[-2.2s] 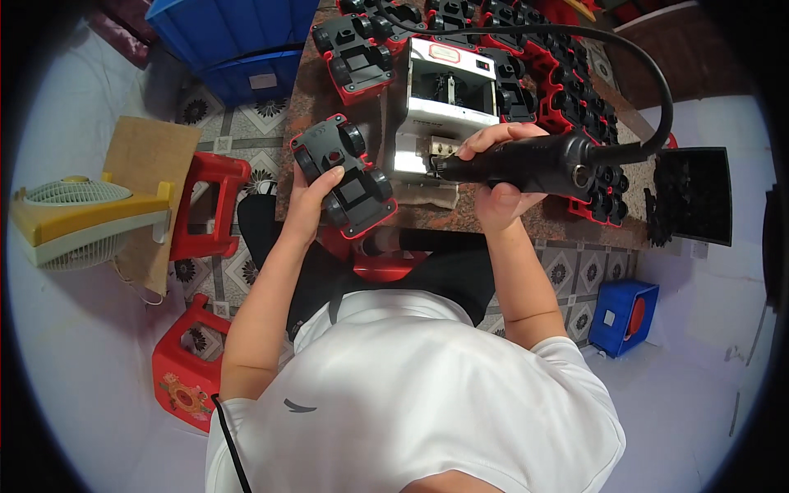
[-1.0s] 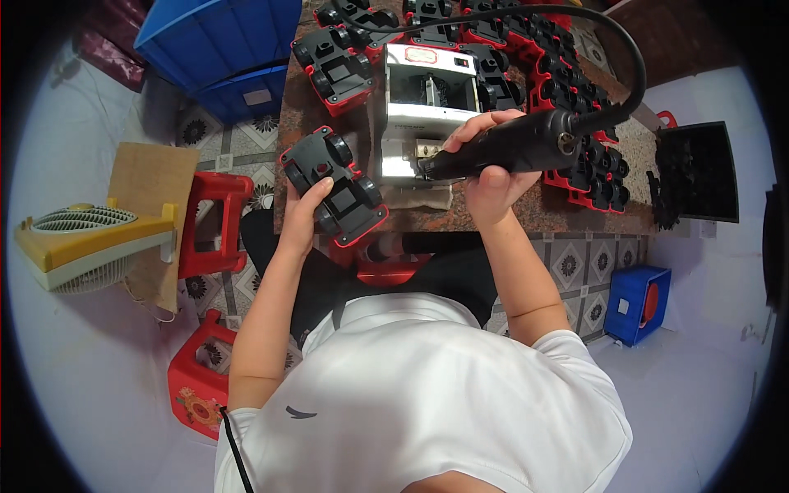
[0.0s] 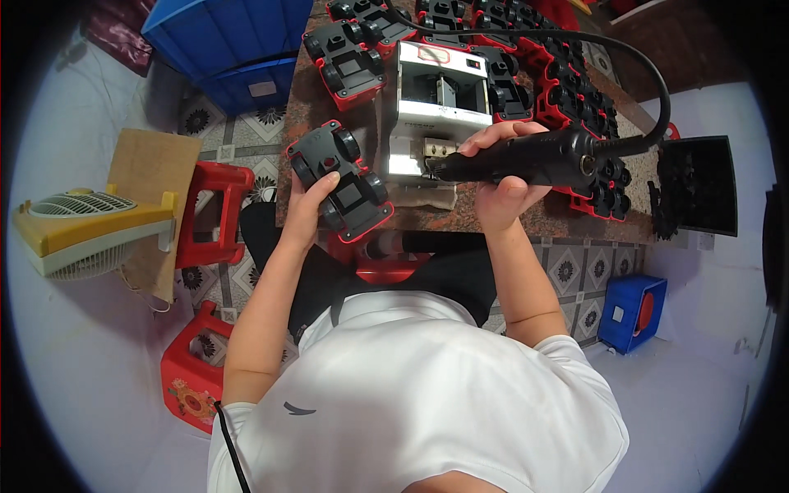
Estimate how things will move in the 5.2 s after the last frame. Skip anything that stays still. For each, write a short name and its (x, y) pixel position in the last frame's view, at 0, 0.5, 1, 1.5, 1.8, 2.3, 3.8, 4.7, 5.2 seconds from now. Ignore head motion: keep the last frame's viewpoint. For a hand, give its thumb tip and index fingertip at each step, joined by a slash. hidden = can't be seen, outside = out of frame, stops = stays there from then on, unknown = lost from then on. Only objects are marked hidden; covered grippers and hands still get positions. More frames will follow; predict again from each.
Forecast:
black electric screwdriver: (520, 159) (417, 65) (294, 62) (270, 58) (259, 51) (561, 163) (606, 171) (588, 166) (596, 141)
red and black toy car: (340, 181) (343, 181) (350, 189) (348, 191) (351, 191) (327, 146) outside hidden hidden
red and black toy car: (345, 60) (345, 60) (345, 60) (345, 60) (345, 60) (345, 60) outside hidden hidden
red and black toy car: (375, 21) (375, 21) (375, 21) (375, 21) (375, 21) (375, 21) (375, 21) (388, 21) outside
red and black toy car: (441, 17) (441, 17) (441, 17) (441, 17) (441, 17) (441, 17) (441, 17) (441, 17) outside
left hand: (333, 176)/(324, 154) (335, 175)/(320, 153) (340, 176)/(321, 148) (340, 174)/(320, 149) (343, 176)/(321, 148) (320, 140)/(307, 122) outside (392, 1)/(420, 4) outside
right hand: (515, 192)/(517, 118) (440, 55)/(406, 19) (256, 88)/(279, 49) (225, 105)/(253, 56) (224, 87)/(248, 51) (615, 197)/(567, 108) (633, 197)/(592, 144) (611, 188)/(573, 144) (617, 155)/(574, 123)

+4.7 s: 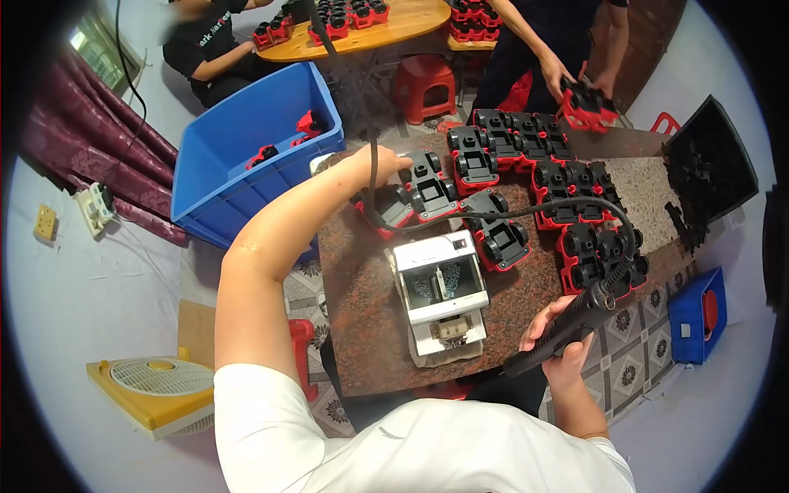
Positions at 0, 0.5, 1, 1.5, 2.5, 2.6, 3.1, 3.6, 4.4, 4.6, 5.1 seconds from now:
black electric screwdriver: (563, 329) (569, 303) (581, 325) (593, 334) (595, 307) (593, 316) (593, 348) (596, 358) (684, 348) (664, 336) (581, 353)
red and black toy car: (385, 207) (266, 151) hidden hidden hidden hidden hidden hidden hidden hidden hidden
red and black toy car: (428, 185) (290, 119) hidden hidden hidden hidden hidden hidden hidden hidden hidden
red and black toy car: (472, 158) (472, 158) (472, 158) (472, 158) (480, 159) (475, 159) (353, 249) (419, 385) (508, 379) (508, 379) (449, 403)
red and black toy car: (499, 137) (499, 137) (499, 137) (499, 137) (499, 137) (499, 137) (499, 137) (499, 137) (499, 158) (519, 250) (528, 319)
left hand: (382, 174)/(407, 166) (251, 143)/(253, 127) (368, 174)/(380, 155) (465, 226)/(477, 212) (464, 186)/(471, 155) (467, 191)/(478, 168) (339, 272)/(338, 242) (381, 355)/(380, 327) (497, 179)/(500, 167) (521, 284)/(521, 263) (417, 371)/(412, 359)
right hand: (577, 353)/(555, 302) (582, 323)/(554, 281) (598, 343)/(568, 295) (609, 352)/(578, 306) (613, 332)/(580, 285) (610, 343)/(576, 296) (621, 370)/(582, 317) (614, 394)/(568, 326) (689, 383)/(677, 322) (683, 362)/(659, 299) (579, 377)/(568, 314)

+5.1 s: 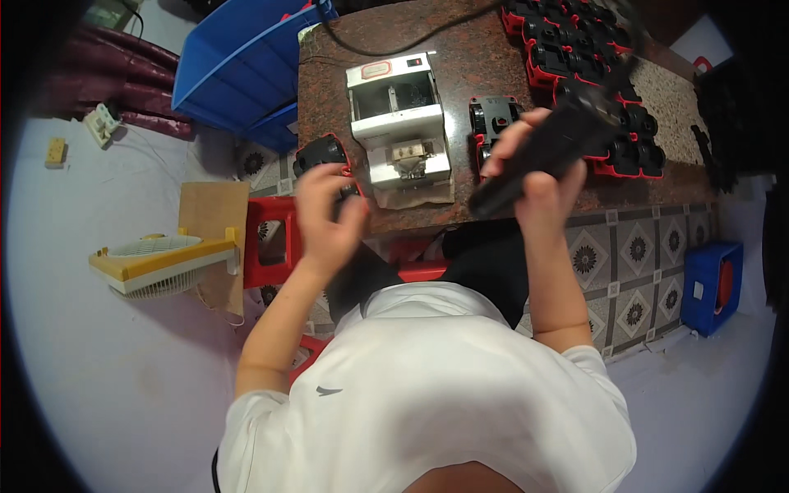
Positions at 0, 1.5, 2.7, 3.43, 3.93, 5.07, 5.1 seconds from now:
black electric screwdriver: (542, 154) (413, 120) (340, 144) (419, 135) (416, 140) (291, 177) (289, 180)
red and black toy car: (327, 170) (319, 182) (304, 187) (304, 184) (304, 188) (294, 191) (293, 191)
left hand: (358, 196)/(347, 175) (337, 174)/(333, 157) (339, 178)/(330, 163) (332, 173)/(326, 159) stops
right hand: (536, 176)/(523, 109) (380, 145)/(408, 91) (310, 188)/(314, 135) (397, 155)/(425, 91) (388, 168)/(415, 103) (272, 232)/(270, 175) (270, 234)/(266, 177)

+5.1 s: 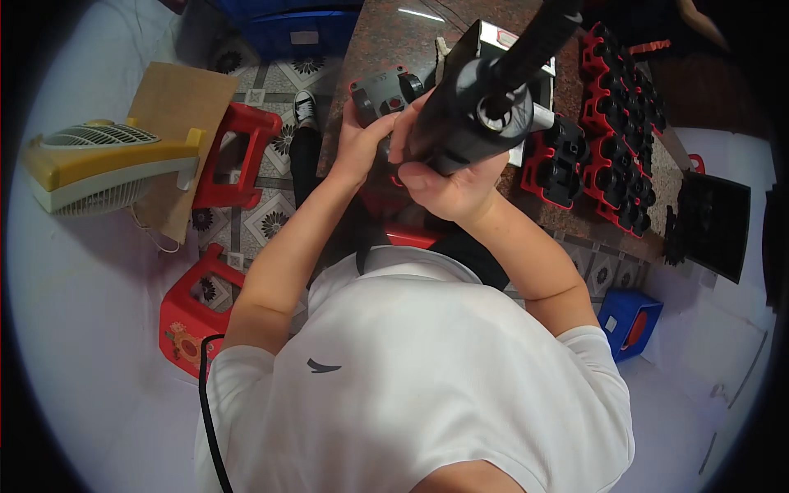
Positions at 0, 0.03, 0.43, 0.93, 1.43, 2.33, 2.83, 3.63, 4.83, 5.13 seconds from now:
black electric screwdriver: (469, 120) (467, 122) (513, 133) (592, 155) (595, 154) (578, 163) (583, 164) (534, 26) outside (579, 103)
red and black toy car: (392, 121) (391, 120) (397, 120) (393, 124) (393, 125) (392, 127) (392, 126) (395, 137) stops
left hand: (396, 114)/(377, 88) (397, 114)/(377, 88) (398, 115)/(383, 89) (391, 115)/(379, 91) (388, 116)/(378, 93) (391, 116)/(379, 94) (391, 117)/(379, 94) (395, 129)/(384, 101) stops
right hand: (391, 174)/(421, 93) (386, 174)/(415, 93) (451, 193)/(464, 95) (566, 159)/(596, 117) (573, 152)/(598, 117) (526, 169)/(575, 127) (561, 172)/(591, 128) (517, 16)/outside outside (575, 106)/(562, 66)

